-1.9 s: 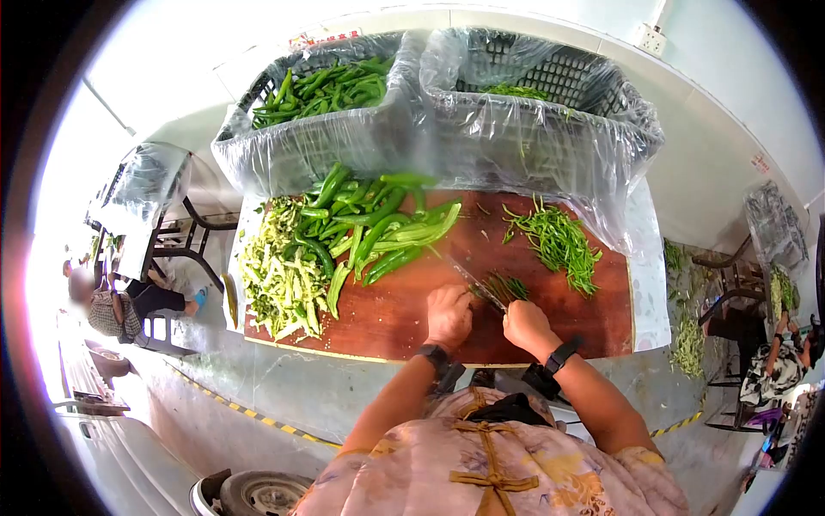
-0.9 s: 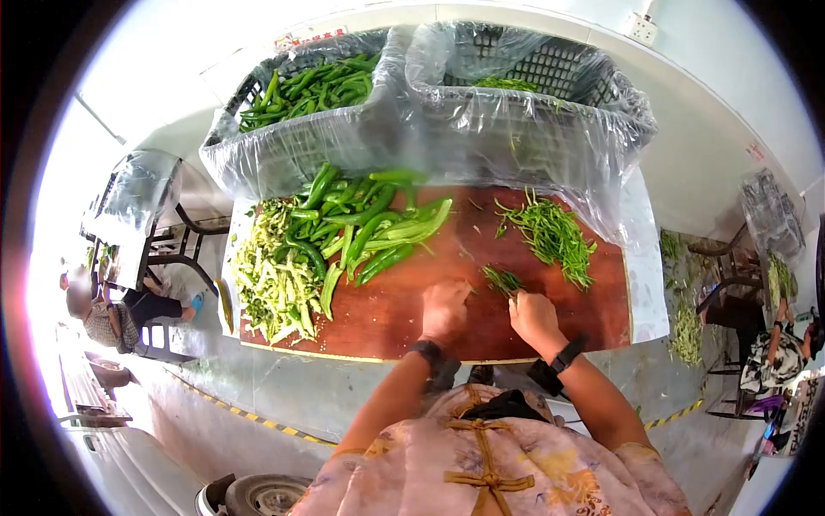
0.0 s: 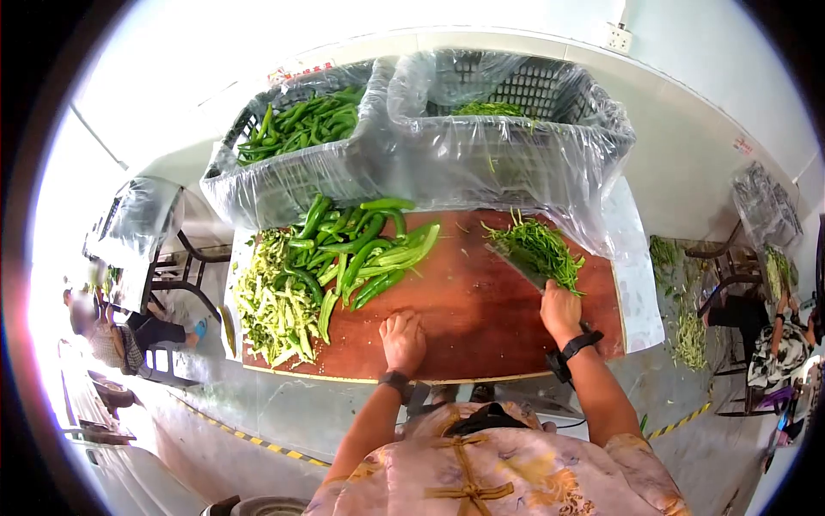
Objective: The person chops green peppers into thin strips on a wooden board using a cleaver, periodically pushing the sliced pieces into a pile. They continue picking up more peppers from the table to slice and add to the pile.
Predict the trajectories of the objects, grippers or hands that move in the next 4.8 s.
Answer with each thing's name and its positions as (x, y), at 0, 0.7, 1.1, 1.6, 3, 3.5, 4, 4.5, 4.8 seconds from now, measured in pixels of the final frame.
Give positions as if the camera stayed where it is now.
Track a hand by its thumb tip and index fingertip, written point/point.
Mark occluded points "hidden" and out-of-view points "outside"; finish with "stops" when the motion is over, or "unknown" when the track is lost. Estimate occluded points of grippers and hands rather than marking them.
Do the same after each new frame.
steel cleaver: (520, 266) (518, 299) (521, 297) (521, 297) (519, 298) (519, 298) (520, 299) (508, 314) (504, 312)
split green pepper piece: (326, 313) (326, 313) (326, 313) (333, 300) (489, 336) (472, 321) (486, 302) stops
left hand: (418, 325)/(418, 314) (396, 318)/(394, 304) (331, 317)/(318, 302) (354, 303)/(351, 285) (487, 331)/(489, 325) (481, 345)/(491, 334) (503, 329)/(507, 305) (498, 328)/(504, 312) (496, 327)/(503, 313)
right hand: (545, 291)/(551, 289) (537, 329)/(545, 329) (540, 328)/(547, 330) (539, 328)/(546, 330) (539, 330)/(545, 329) (539, 332)/(545, 328) (539, 333)/(546, 332) (532, 343)/(538, 343) (530, 340)/(536, 342)

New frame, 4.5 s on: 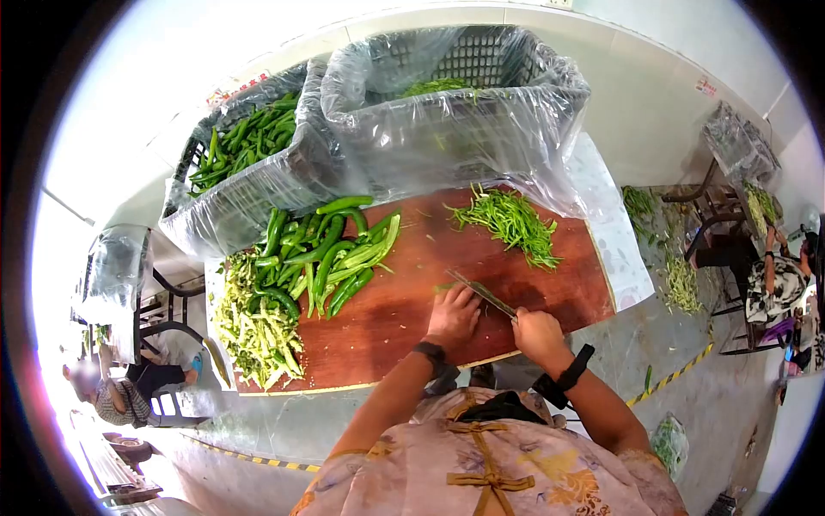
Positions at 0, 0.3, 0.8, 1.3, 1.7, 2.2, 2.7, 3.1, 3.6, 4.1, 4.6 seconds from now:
steel cleaver: (485, 294) (480, 292) (468, 282) (470, 266) (478, 292) (467, 262) (473, 292) (459, 265) (465, 289) (472, 294) (454, 271)
split green pepper piece: (458, 292) (453, 289) (454, 289) (450, 290) stops
right hand: (514, 319)/(521, 319) (512, 317)/(519, 318) (504, 309)/(506, 310) (497, 297)/(505, 299) (508, 319)/(515, 320) (494, 292)/(503, 293) (503, 316)/(510, 318) (492, 295)/(501, 298) (496, 315)/(504, 316) (499, 315)/(504, 314) (482, 295)/(490, 298)

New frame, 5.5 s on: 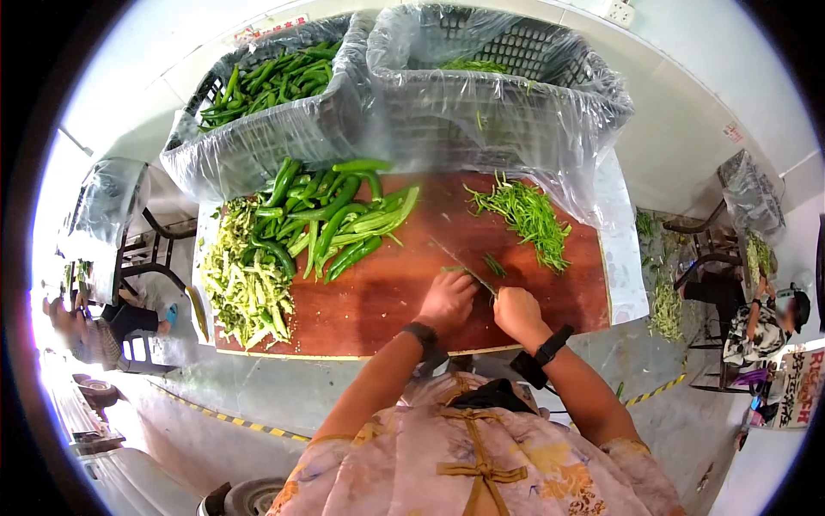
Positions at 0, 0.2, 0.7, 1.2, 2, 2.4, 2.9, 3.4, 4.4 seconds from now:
steel cleaver: (464, 267) (473, 277) (478, 276) (462, 267) (472, 275) (469, 242) (464, 273) (469, 245) (459, 270)
left hand: (470, 299)/(477, 284) (470, 298)/(477, 284) (467, 295)/(471, 282) (464, 296)/(470, 283) (464, 296)/(468, 285) (463, 295)/(471, 280) (462, 298)/(467, 288) (462, 294)/(470, 282) (456, 289)/(463, 281)
right hand: (498, 300)/(503, 302) (504, 307)/(510, 310) (507, 306)/(513, 307) (494, 298)/(502, 302) (502, 306)/(510, 310) (490, 277)/(498, 283) (496, 308)/(503, 312) (487, 281)/(497, 287) (487, 303)/(494, 307)

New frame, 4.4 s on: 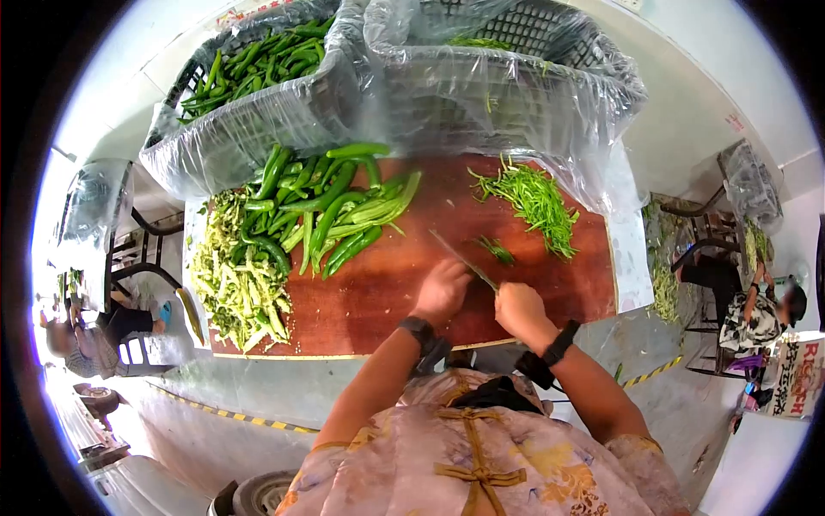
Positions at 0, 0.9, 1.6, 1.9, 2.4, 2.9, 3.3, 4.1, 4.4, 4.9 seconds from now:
steel cleaver: (465, 261) (461, 257) (472, 267) (454, 246) (472, 266) (461, 257) (469, 268) (472, 276) (456, 255) (470, 263)
right hand: (496, 295)/(503, 299) (494, 290)/(500, 293) (505, 300)/(512, 305) (485, 279)/(494, 284) (503, 301)/(510, 304) (492, 294)/(500, 299) (495, 303)/(503, 308) (504, 312)/(511, 316) (486, 291)/(495, 296) (502, 299)/(510, 303)

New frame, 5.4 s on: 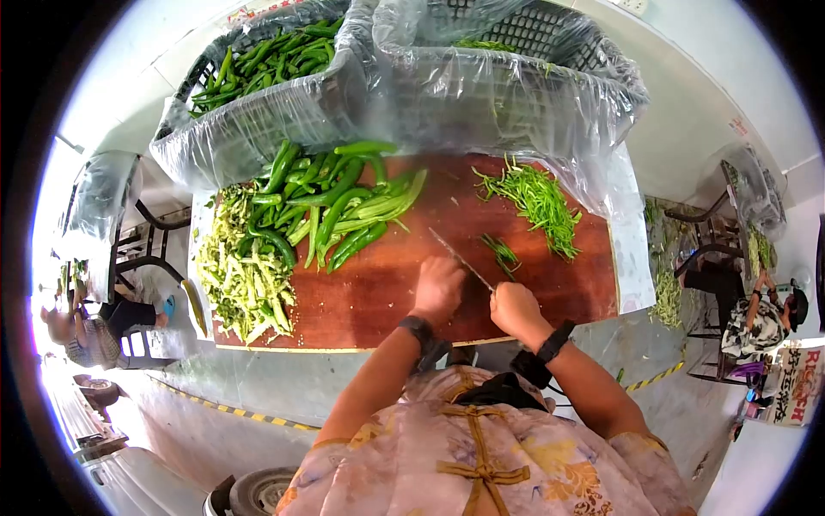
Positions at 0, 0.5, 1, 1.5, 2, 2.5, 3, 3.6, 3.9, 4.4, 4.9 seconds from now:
steel cleaver: (462, 259) (459, 256) (464, 248) (475, 280) (449, 251) (472, 277) (454, 241) (465, 274) (453, 248) (462, 263) (465, 266)
right hand: (493, 296)/(501, 300) (488, 292)/(497, 298) (486, 281)/(492, 285) (504, 316)/(510, 319) (477, 284)/(484, 289) (501, 316)/(509, 320) (479, 282)/(488, 289) (495, 308)/(502, 313) (482, 283)/(491, 292) (490, 299)/(499, 304) (493, 303)/(502, 308)

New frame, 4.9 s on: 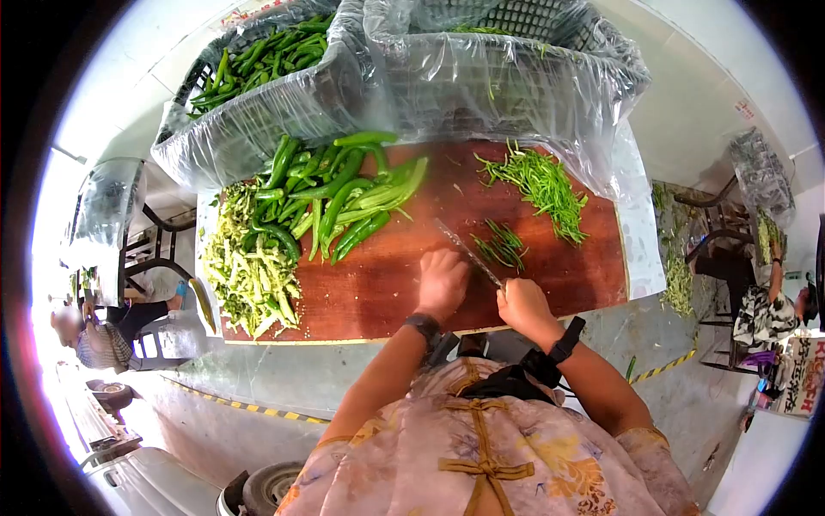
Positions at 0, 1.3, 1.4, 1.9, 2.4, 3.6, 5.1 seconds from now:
steel cleaver: (469, 253) (494, 286) (498, 268) (543, 185) (540, 203) (514, 253) (503, 262)
bunch of thin green pepper strips: (501, 245) (501, 245) (508, 244) (557, 179) hidden hidden hidden
long pale green pepper half: (402, 190) (402, 190) (402, 190) (402, 190) (402, 190) (450, 221) (474, 259)
left hand: (465, 269)/(466, 267) (412, 259)/(414, 256) (413, 263)/(416, 260) (414, 263)/(419, 257) (415, 255)/(417, 251) (429, 225)/(433, 213) (501, 285)/(505, 264)
right hand: (498, 290)/(508, 295) (527, 314)/(536, 294) (526, 297)/(536, 278) (556, 217)/(568, 219) (557, 239)/(564, 244) (540, 292)/(550, 273) (532, 298)/(537, 293)

